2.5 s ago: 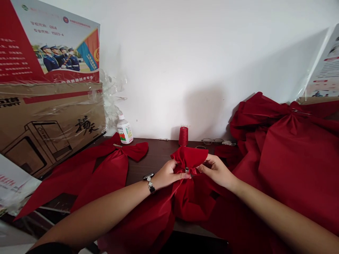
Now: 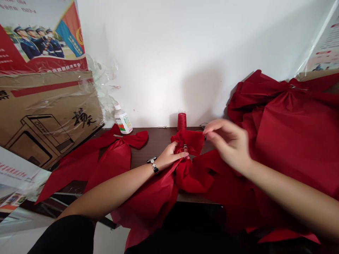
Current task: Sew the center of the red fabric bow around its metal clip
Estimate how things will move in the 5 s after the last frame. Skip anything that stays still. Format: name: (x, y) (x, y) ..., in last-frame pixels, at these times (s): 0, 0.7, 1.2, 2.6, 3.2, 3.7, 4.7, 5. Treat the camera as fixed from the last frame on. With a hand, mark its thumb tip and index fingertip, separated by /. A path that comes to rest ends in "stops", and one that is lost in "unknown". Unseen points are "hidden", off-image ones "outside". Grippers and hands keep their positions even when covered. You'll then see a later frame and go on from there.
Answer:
sewing needle with red thread: hidden (190, 147) (190, 147) hidden (218, 118) (249, 106) (192, 148) (195, 144)
left hand: (190, 152)/(187, 147) (189, 152)/(187, 144) (190, 153)/(188, 143) (194, 158)/(190, 149) (191, 156)/(189, 148) stops

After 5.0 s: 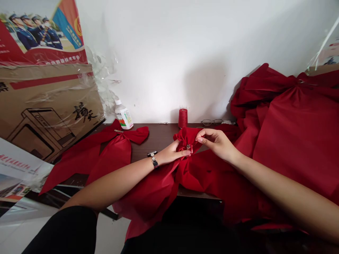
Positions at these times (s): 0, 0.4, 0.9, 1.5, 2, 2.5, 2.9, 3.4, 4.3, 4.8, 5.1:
red fabric bow with metal clip: (183, 161) (182, 160) (181, 159) (176, 154) (182, 159) (183, 160) (182, 160) (182, 161) (182, 159) (182, 160) (179, 156)
sewing needle with red thread: (195, 140) (197, 137) (197, 139) (202, 128) (196, 145) hidden hidden hidden (193, 143) (193, 144) (191, 142)
left hand: (191, 151)/(192, 146) (189, 147)/(193, 146) (190, 146)/(187, 146) (184, 140)/(183, 139) (189, 148)/(188, 146) (191, 150)/(192, 149) (190, 149)/(190, 147) (191, 151)/(192, 148) (190, 148)/(191, 144) (191, 149)/(191, 147) (188, 144)/(187, 143)
right hand: (196, 139)/(198, 142) (199, 136)/(200, 138) (200, 136)/(200, 139) (208, 125)/(206, 128) (193, 142)/(195, 144) (193, 144)/(194, 145) (193, 143)/(192, 144) (192, 146)/(193, 148) (195, 141)/(191, 140) (192, 143)/(194, 146) (191, 142)/(192, 145)

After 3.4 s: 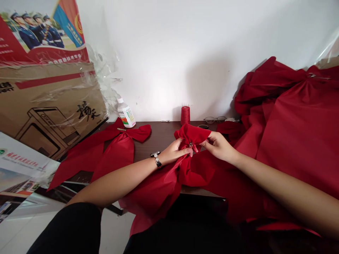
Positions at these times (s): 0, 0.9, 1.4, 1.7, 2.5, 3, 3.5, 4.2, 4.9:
red fabric bow with metal clip: (185, 159) (185, 156) (185, 158) (182, 154) (182, 148) stops
sewing needle with red thread: hidden (196, 141) (195, 142) (193, 140) hidden hidden hidden (196, 128) hidden
left hand: (194, 149)/(194, 146) (193, 146)/(193, 142) (193, 147)/(194, 145) (191, 142)/(190, 141) (191, 137)/(190, 134) (193, 141)/(191, 134) (194, 142)/(193, 136) (195, 142)/(192, 139) (193, 137)/(192, 136)
right hand: (195, 143)/(195, 145) (197, 139)/(193, 138) (195, 141)/(197, 143) (194, 140)/(194, 143) (192, 132)/(194, 136) (192, 139)/(189, 136) (193, 135)/(193, 138) (197, 126)/(198, 131) (237, 113)/(235, 115)

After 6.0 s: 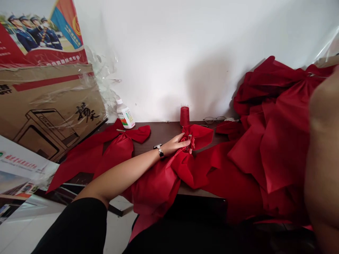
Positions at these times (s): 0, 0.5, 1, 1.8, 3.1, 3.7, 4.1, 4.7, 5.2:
red fabric bow with metal clip: (181, 153) (186, 156) (194, 179) (196, 188) (197, 186) (186, 159) (178, 147) (174, 146) (177, 152)
sewing needle with red thread: hidden hidden (243, 164) (257, 164) (238, 182) (230, 214) hidden hidden hidden
left hand: (192, 142)/(193, 141) (195, 143)/(198, 147) (203, 161)/(217, 158) (206, 179)/(203, 192) (205, 172)/(212, 176) (196, 149)/(194, 143) (184, 136)/(183, 133) (181, 136)/(177, 124) (185, 142)/(183, 128)

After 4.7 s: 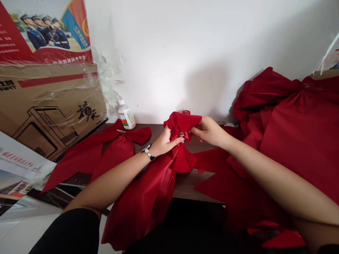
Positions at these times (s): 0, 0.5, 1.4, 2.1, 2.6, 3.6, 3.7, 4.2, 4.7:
red fabric bow with metal clip: (176, 149) (180, 154) (179, 152) (180, 155) (182, 158) stops
left hand: (183, 139)/(180, 127) (188, 145)/(185, 131) (186, 141)/(184, 129) (188, 144)/(187, 139) (192, 152)/(188, 145) (189, 154)/(185, 147) (190, 154)/(185, 147) (193, 157)/(186, 154) (192, 155)/(186, 149)
right hand: (190, 131)/(190, 135) (188, 138)/(192, 140) (190, 137)/(194, 138) (194, 136)/(194, 138) (189, 135)/(194, 140) (199, 143)/(205, 147) (207, 142)/(215, 144) (195, 146)/(194, 152) (193, 144)/(194, 145)

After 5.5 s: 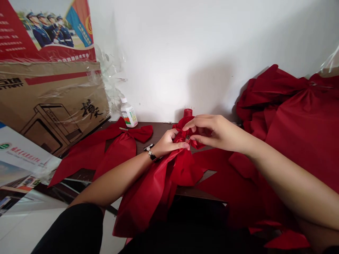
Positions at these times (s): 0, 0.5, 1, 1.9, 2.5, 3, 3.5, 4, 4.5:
red fabric bow with metal clip: (183, 154) (181, 151) (183, 152) (185, 155) (186, 157) (186, 160) (185, 167) (178, 163) (179, 165)
sewing needle with red thread: (191, 134) (191, 131) (192, 125) (194, 143) (195, 153) (193, 154) (193, 151) (186, 146) (189, 151)
left hand: (191, 146)/(188, 139) (190, 143)/(188, 133) (191, 146)/(187, 139) (193, 150)/(192, 138) (194, 155)/(194, 142) (194, 155)/(191, 151) (193, 161)/(193, 158) (184, 154)/(189, 154) (186, 160)/(187, 159)
right hand: (192, 139)/(185, 134) (190, 133)/(195, 134) (192, 126)/(197, 127) (201, 130)/(222, 122) (242, 80)/(218, 114) (210, 117)/(202, 117) (199, 150)/(194, 150) (192, 147)/(192, 147) (193, 153)/(191, 152)

